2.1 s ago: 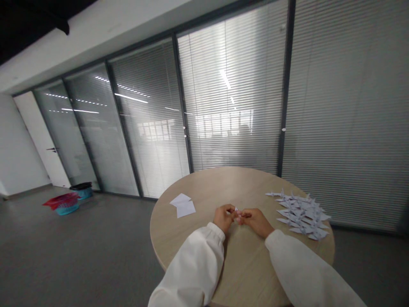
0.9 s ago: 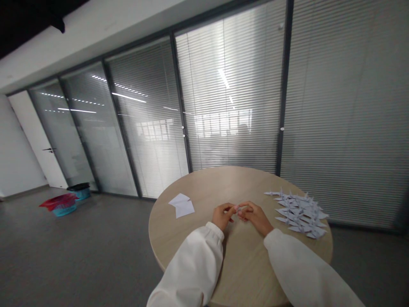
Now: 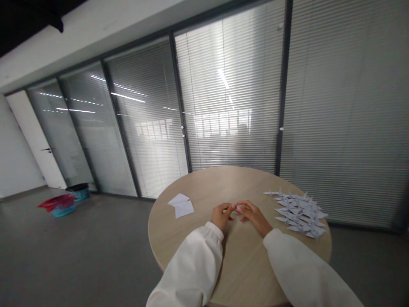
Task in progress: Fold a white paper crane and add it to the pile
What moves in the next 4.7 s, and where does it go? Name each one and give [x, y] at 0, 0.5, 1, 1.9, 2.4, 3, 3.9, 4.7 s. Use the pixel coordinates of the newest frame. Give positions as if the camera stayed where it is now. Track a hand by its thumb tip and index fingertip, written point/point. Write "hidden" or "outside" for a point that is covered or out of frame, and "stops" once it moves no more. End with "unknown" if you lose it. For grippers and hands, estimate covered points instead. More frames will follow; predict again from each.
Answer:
left hand: [236, 206]/[238, 208] [234, 205]/[238, 207] [237, 207]/[238, 207] [234, 205]/[233, 208] stops
right hand: [240, 207]/[238, 206] [239, 209]/[237, 204] [239, 210]/[236, 203] [239, 211]/[237, 204] [238, 213]/[242, 209] [238, 214]/[237, 218] stops

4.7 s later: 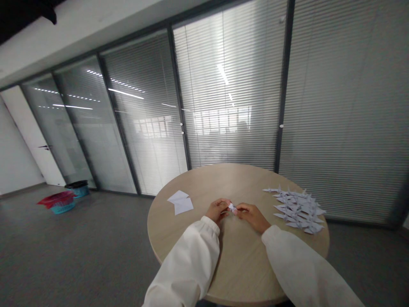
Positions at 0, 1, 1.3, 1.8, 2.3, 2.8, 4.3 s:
left hand: [230, 203]/[230, 203] [228, 201]/[227, 194] [227, 202]/[227, 195] [228, 203]/[229, 197] [225, 199]/[226, 197] [233, 203]/[235, 199] [234, 206]/[234, 209]
right hand: [235, 212]/[234, 215] [233, 215]/[232, 217] [233, 218]/[231, 217] [234, 218]/[232, 217] [239, 205]/[235, 203] [242, 205]/[240, 203] [238, 209]/[237, 207]

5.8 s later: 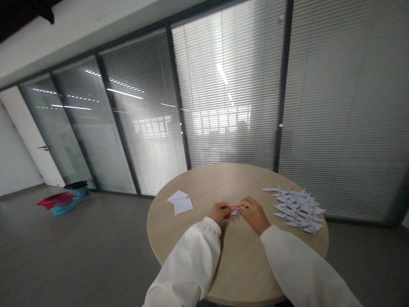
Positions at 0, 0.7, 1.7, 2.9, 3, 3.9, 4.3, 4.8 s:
white paper crane: [235, 211] [233, 210] [233, 211] [235, 212] [235, 211] [238, 206] [238, 203] [236, 206]
left hand: [236, 208]/[234, 210] [234, 206]/[232, 208] [236, 205]/[233, 210] [238, 207]/[236, 209] [237, 205]/[236, 209] [236, 203]/[237, 205] [237, 206]/[234, 203] [236, 206]/[234, 202]

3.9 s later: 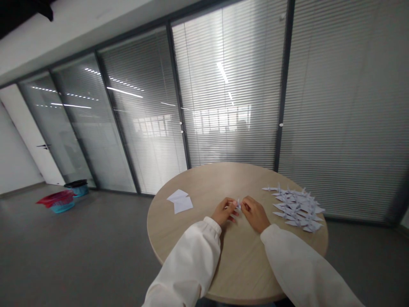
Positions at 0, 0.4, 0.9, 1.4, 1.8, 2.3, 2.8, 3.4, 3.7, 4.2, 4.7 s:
white paper crane: [238, 206] [238, 202] [236, 205] [235, 206] [235, 205] [236, 201] [237, 200] [237, 200] [235, 200] [238, 197] [263, 186]
left hand: [236, 202]/[237, 204] [237, 206]/[234, 203] [236, 205]/[234, 201] [235, 203]/[233, 210] [234, 200]/[233, 208] [232, 200]/[232, 207] [230, 198]/[228, 206] [229, 198]/[226, 205] [230, 199]/[227, 205] [231, 200]/[232, 205] [231, 199]/[233, 205]
right hand: [242, 204]/[244, 210] [243, 201]/[241, 205] [240, 204]/[240, 208] [240, 203]/[238, 208] [239, 204]/[240, 209] [243, 202]/[242, 207] [245, 200]/[246, 206] [247, 199]/[246, 205] [246, 198]/[245, 200] [244, 198]/[244, 202] [267, 183]/[267, 183]

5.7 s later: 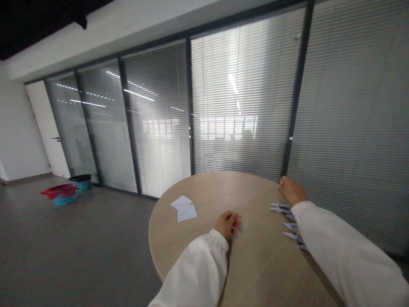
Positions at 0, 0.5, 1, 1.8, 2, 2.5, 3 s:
left hand: [238, 212]/[240, 218] [235, 223]/[230, 211] unknown
right hand: [283, 188]/[281, 186] [238, 227]/[238, 214] unknown

